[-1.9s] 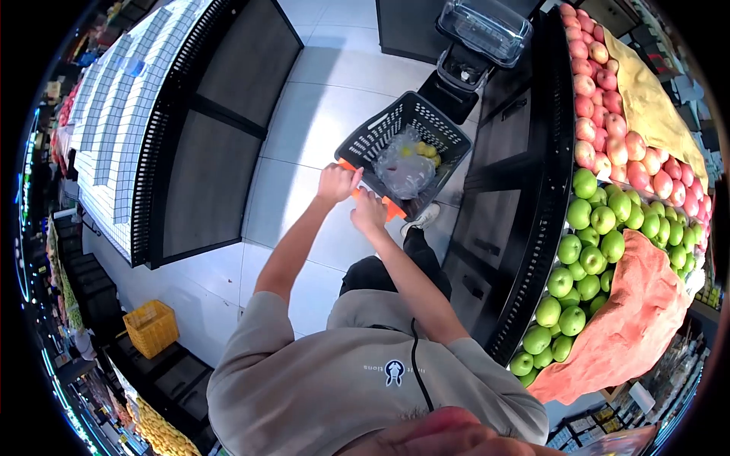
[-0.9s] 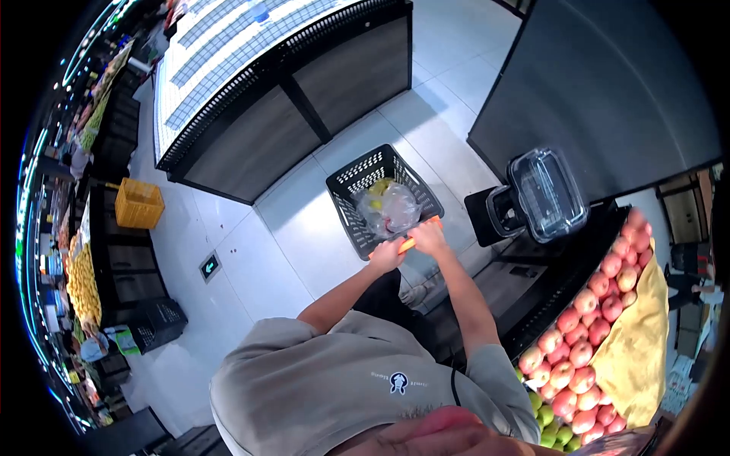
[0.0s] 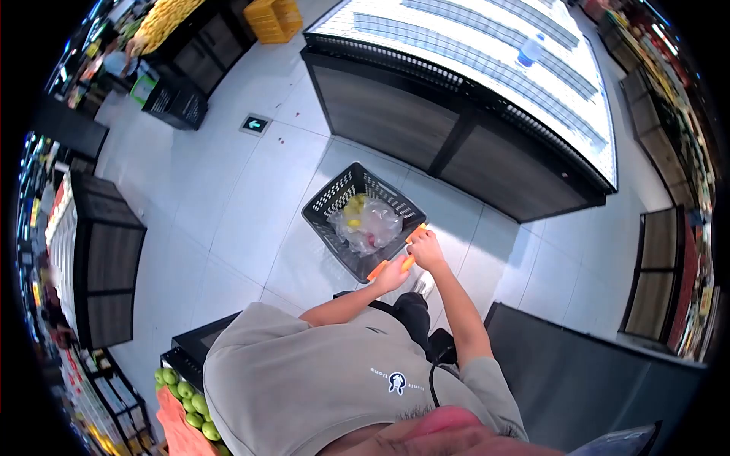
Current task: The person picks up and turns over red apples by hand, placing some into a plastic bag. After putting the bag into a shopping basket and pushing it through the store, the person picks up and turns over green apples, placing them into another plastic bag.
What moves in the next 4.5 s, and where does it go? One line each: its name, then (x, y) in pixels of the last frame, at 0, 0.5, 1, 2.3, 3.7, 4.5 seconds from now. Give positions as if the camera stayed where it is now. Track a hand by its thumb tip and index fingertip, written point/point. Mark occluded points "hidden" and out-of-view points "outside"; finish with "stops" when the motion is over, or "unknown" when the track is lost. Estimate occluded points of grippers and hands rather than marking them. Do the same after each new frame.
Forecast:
black shopping basket with orange handle: (364, 221) (357, 205) (322, 215) (237, 267) (190, 368) (186, 406)
clear plastic bag of yellow-green fruit: (356, 211) (342, 210) (312, 226) (245, 265) (204, 358) (197, 396)
left hand: (408, 271)/(405, 263) (415, 216)/(408, 212) (380, 192)/(371, 191) (276, 253)/(274, 255) (198, 349)/(200, 351) (193, 393)/(195, 395)
right hand: (413, 251)/(412, 253) (406, 202)/(405, 203) (366, 183)/(367, 185) (269, 244)/(269, 242) (193, 342)/(194, 343) (186, 390)/(187, 389)

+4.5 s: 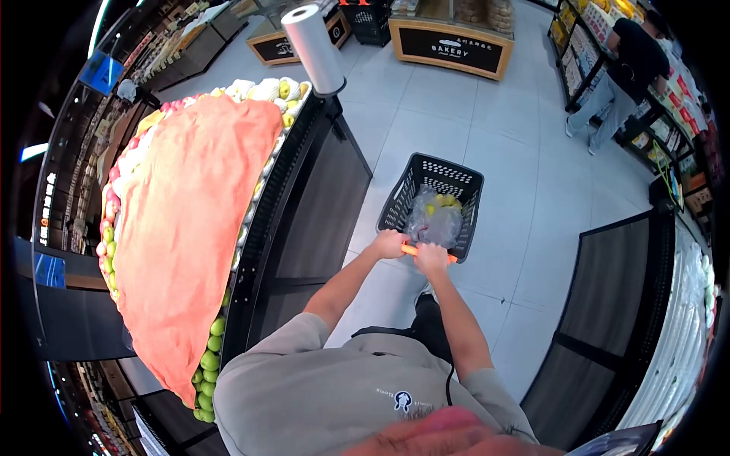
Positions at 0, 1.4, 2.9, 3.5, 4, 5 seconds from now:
black shopping basket with orange handle: (431, 206) (362, 82) (287, 92) (289, 100) (285, 100) (265, 91)
clear plastic bag of yellow-green fruit: (440, 206) (362, 96) (290, 102) (298, 116) (297, 119) (247, 78)
left hand: (404, 252)/(404, 246) (394, 89)/(391, 89) (311, 83)/(306, 83) (311, 78)/(307, 76) (308, 77)/(305, 74) (298, 77)/(284, 80)
right hand: (417, 254)/(420, 253) (398, 80)/(397, 82) (307, 97)/(305, 101) (302, 119)/(300, 117) (300, 112)/(301, 114) (230, 63)/(232, 68)

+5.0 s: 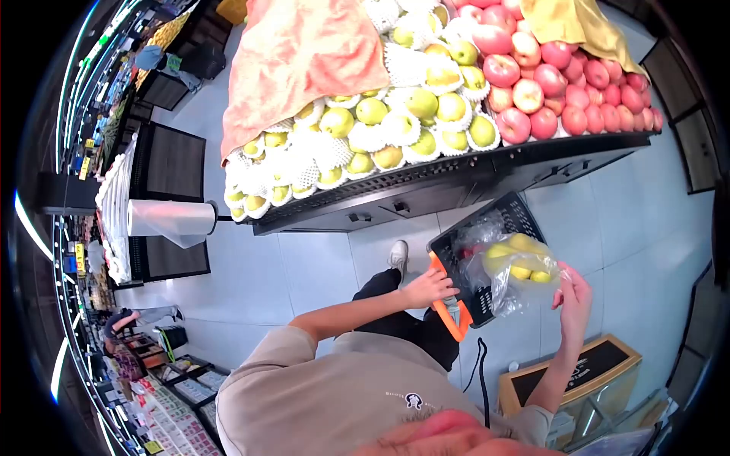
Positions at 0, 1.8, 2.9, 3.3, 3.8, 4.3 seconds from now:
black shopping basket with orange handle: (490, 258) (444, 195) stops
clear plastic bag of yellow-green fruit: (518, 262) (249, 25) (228, 60) (228, 62) (248, 64) (253, 62)
left hand: (434, 304)/(454, 291) outside/(171, 2) (188, 58)/(174, 52) (205, 73)/(202, 66) (208, 103)/(209, 90) (214, 99)/(211, 90)
right hand: (563, 275)/(555, 265) outside (199, 14)/(197, 2) (183, 51)/(176, 47) (251, 47)/(251, 45) (259, 51)/(260, 46)

